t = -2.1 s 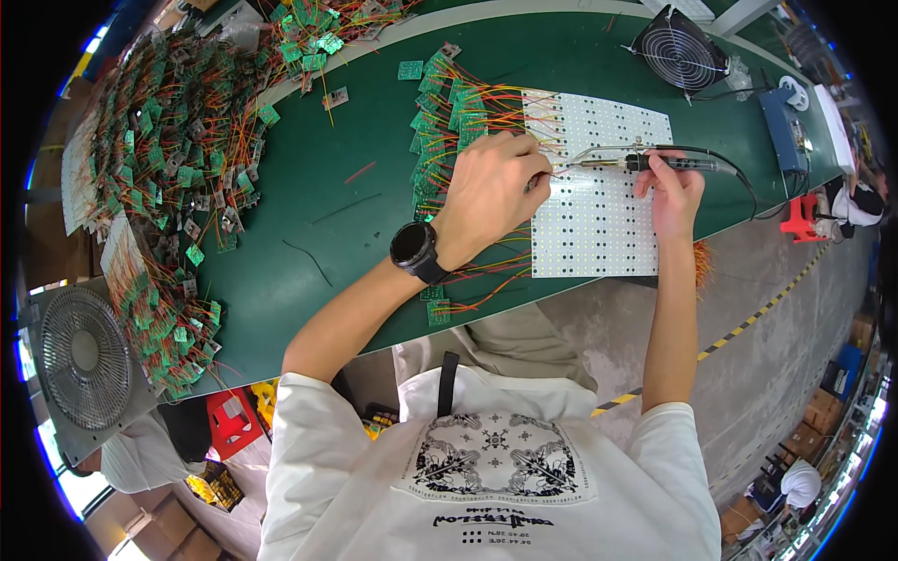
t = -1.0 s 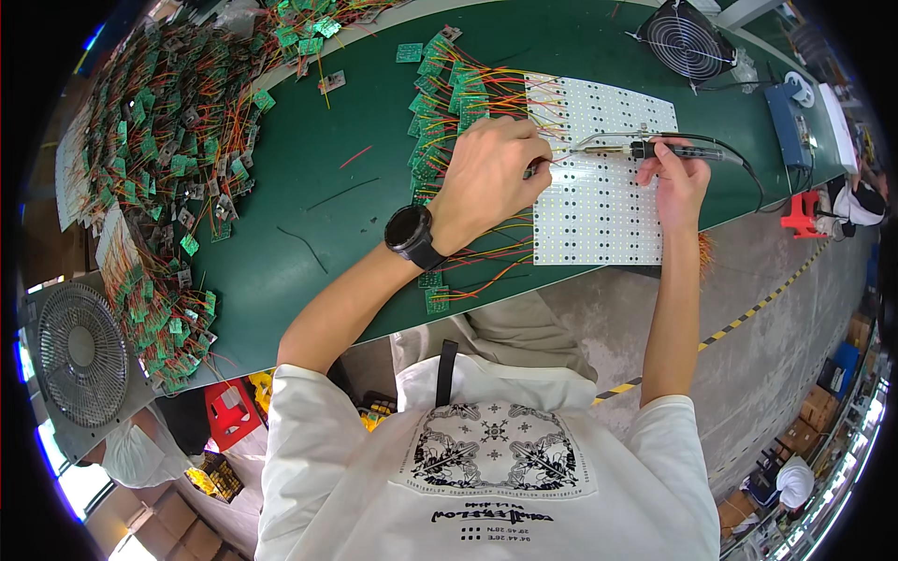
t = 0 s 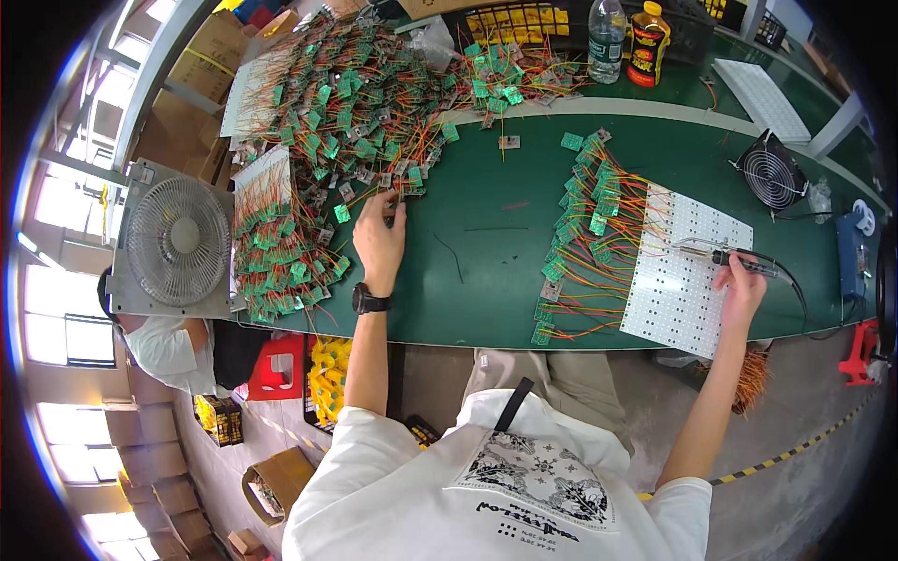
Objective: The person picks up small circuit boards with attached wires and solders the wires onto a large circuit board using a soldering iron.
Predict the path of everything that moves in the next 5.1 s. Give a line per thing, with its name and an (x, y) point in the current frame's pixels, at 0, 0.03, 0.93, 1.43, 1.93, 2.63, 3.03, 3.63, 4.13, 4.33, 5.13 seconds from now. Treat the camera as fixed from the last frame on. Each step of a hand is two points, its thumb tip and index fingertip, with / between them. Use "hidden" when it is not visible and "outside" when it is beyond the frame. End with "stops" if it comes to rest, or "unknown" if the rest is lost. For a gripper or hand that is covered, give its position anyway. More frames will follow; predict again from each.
small green circuit board with wires: (387, 213) (386, 213) (490, 295) hidden hidden hidden hidden hidden hidden hidden hidden
left hand: (403, 208)/(390, 193) (400, 208)/(389, 193) (494, 270)/(500, 260) (655, 252)/(660, 252) (643, 266)/(642, 262) (643, 260)/(642, 259) (644, 260)/(641, 258) (643, 260)/(642, 258) (657, 262)/(649, 252) (656, 299)/(640, 285) (652, 268)/(644, 259)
right hand: (736, 257)/(732, 252) (735, 258)/(731, 253) (740, 258)/(739, 253) (753, 257)/(751, 254) (752, 254)/(751, 250) (737, 271)/(734, 264) stops

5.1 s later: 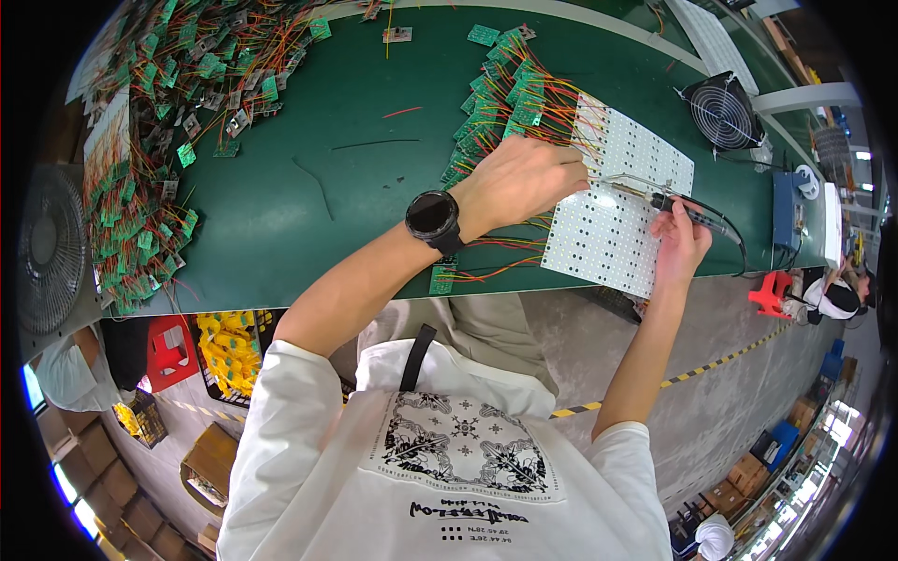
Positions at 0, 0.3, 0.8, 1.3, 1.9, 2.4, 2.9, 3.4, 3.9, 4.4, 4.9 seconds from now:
small green circuit board with wires: (226, 149) (226, 149) (226, 149) (226, 149) (226, 149) (226, 149) (226, 149) (239, 216) (367, 274) hidden hidden
left hand: (583, 193)/(572, 182) (586, 184)/(576, 177) (582, 183)/(573, 177) (585, 183)/(574, 176) (583, 184)/(575, 178) (569, 173)/(563, 160) (214, 149)/(197, 145) (232, 201)/(236, 200) (376, 225)/(380, 219) (586, 202)/(578, 193) (573, 191)/(566, 188)
right hand: (679, 205)/(674, 197) (678, 205)/(673, 198) (676, 207)/(671, 200) (675, 206)/(671, 199) (678, 208)/(674, 200) (680, 202)/(676, 196) (679, 201)/(674, 194) (679, 203)/(673, 196) (680, 204)/(676, 195) (679, 202)/(674, 195) (695, 212)/(696, 206)

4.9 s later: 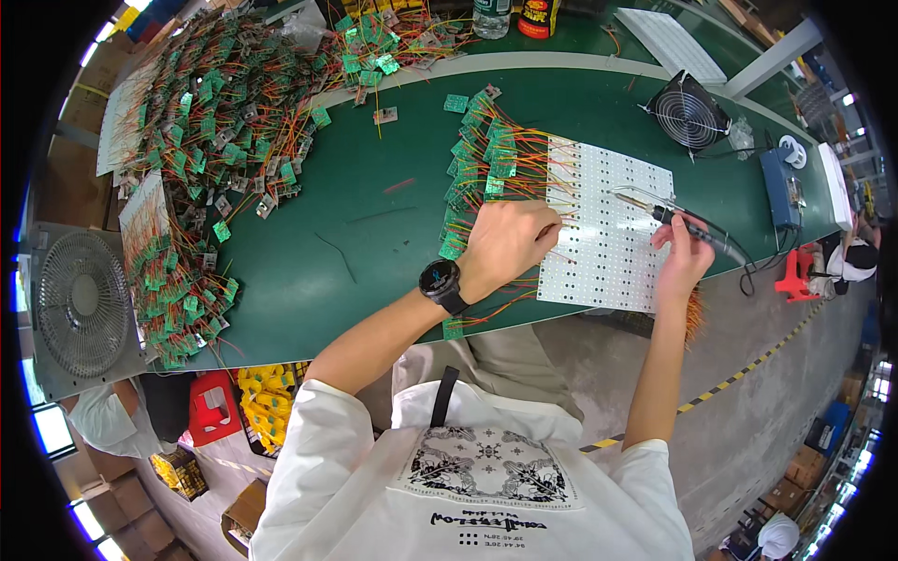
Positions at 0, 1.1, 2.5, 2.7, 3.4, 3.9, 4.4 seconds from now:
soldering iron: (676, 222) (654, 229) (655, 230) (660, 228) (664, 227) (660, 232) (659, 232)
left hand: (556, 228)/(550, 226) (553, 224)/(547, 224) (554, 223)/(547, 223) (555, 223)/(548, 221) (577, 249)/(554, 250) (563, 239)/(550, 238) (562, 236)/(557, 232)
right hand: (678, 218)/(678, 212) (656, 228)/(652, 219) (656, 228)/(652, 219) (663, 226)/(658, 216) (665, 224)/(660, 216) (662, 229)/(657, 221) (659, 230)/(655, 222)

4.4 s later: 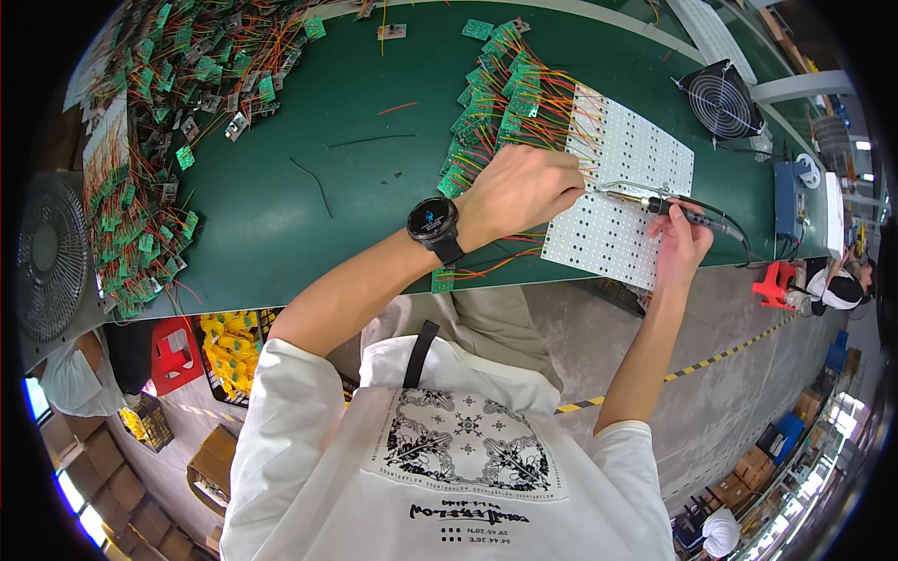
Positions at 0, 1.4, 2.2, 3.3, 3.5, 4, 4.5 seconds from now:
soldering iron: (673, 210) (680, 207) (699, 190) (699, 175) (701, 175) (701, 178) (706, 182)
small green circuit board with wires: (442, 279) (442, 279) hidden (311, 215) (320, 215) (454, 216) (552, 203)
left hand: (577, 194)/(571, 188) (577, 190)/(572, 183) (482, 277)/(506, 232) (303, 226)/(295, 207) (309, 206)/(298, 193) (468, 174)/(470, 168) (584, 164)/(583, 165)
right hand: (675, 209)/(671, 199) (682, 203)/(677, 195) (703, 188)/(701, 183) (706, 171)/(700, 169) stops

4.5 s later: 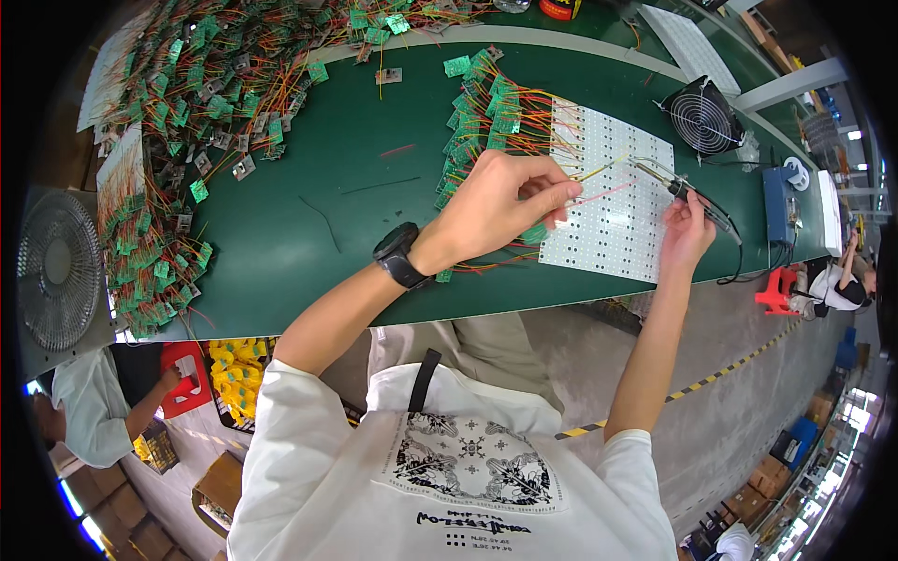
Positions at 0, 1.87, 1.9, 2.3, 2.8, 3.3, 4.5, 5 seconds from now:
soldering iron: (690, 198) (656, 215) (656, 215) (668, 212) (665, 216) stops
right hand: (694, 193)/(690, 189) (659, 212)/(656, 205) (659, 212)/(656, 205) (673, 208)/(665, 201) (669, 213)/(663, 205) (661, 217)/(655, 207) stops

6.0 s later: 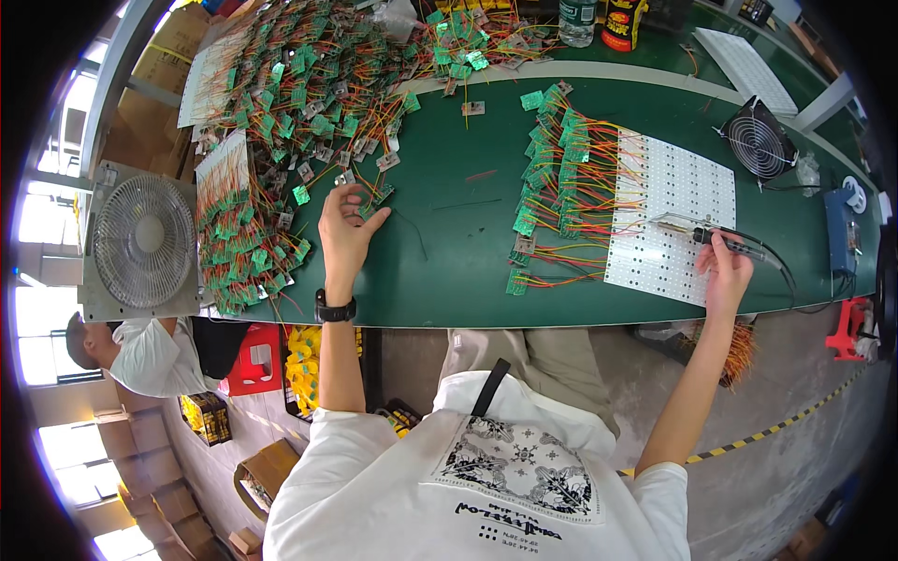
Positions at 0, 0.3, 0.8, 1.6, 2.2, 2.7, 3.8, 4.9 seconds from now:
small green circuit board with wires: (366, 210) (376, 256) (358, 238) hidden hidden hidden hidden hidden
small green circuit board with wires: (383, 194) (398, 226) (411, 195) stops
left hand: (383, 212)/(362, 192) (384, 254)/(368, 231) (360, 223)/(366, 223) (622, 241)/(628, 232) (636, 250)/(635, 249) (609, 254)/(613, 242) (618, 241)/(619, 231) (617, 243)/(609, 240)
right hand: (716, 236)/(713, 230) (718, 236)/(716, 229) (720, 235)/(716, 227) (718, 236)/(714, 231) (719, 236)/(715, 231) (721, 237)/(717, 232) (735, 238)/(731, 234) (720, 249)/(718, 240)

